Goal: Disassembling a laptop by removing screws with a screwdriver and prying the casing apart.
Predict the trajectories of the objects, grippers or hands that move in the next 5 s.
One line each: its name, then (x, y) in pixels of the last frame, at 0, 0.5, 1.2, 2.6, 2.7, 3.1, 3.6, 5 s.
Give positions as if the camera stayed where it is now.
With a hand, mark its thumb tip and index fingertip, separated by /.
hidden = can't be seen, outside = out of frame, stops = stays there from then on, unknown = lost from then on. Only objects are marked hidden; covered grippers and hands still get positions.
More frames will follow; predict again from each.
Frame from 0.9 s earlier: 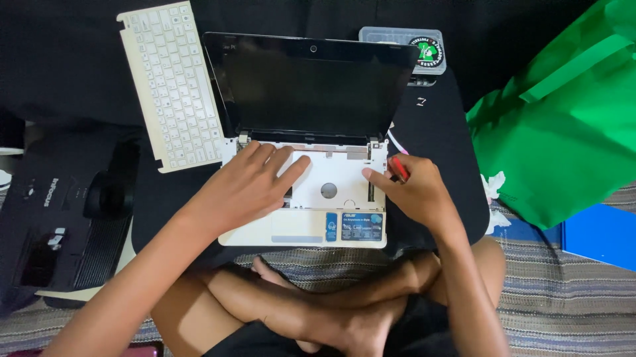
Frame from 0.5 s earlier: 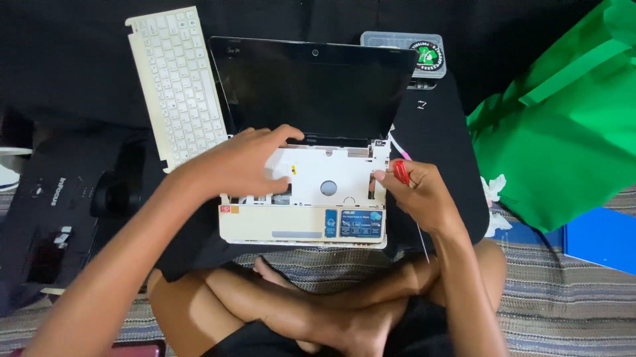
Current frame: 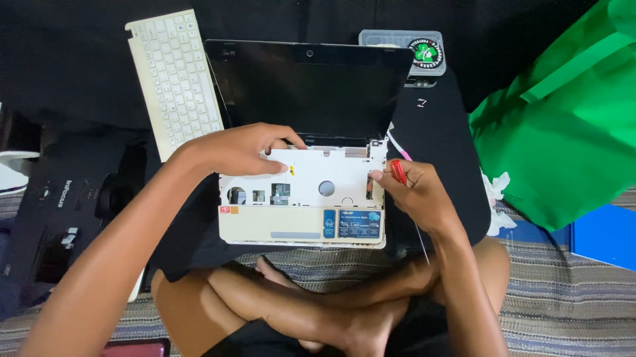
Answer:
white laptop palmrest cover: (302, 195) (304, 199) (298, 199) (302, 194) (302, 194) (294, 194) (263, 186) (282, 295)
red-handled screwdriver: (400, 176) (347, 186) (305, 185) (410, 98) (411, 99) (441, 130) (435, 160) (417, 171)
left hand: (281, 170)/(302, 152) (286, 174)/(301, 152) (279, 175)/(298, 157) (301, 163)/(301, 155) (298, 163)/(301, 155) (274, 173)/(279, 158) (209, 172)/(208, 162) (280, 327)/(283, 326)
right hand: (376, 175)/(376, 186) (329, 185)/(334, 173) (301, 183)/(292, 175) (404, 99)/(399, 89) (405, 97)/(399, 89) (420, 125)/(432, 124) (431, 165)/(429, 163) (370, 281)/(364, 250)

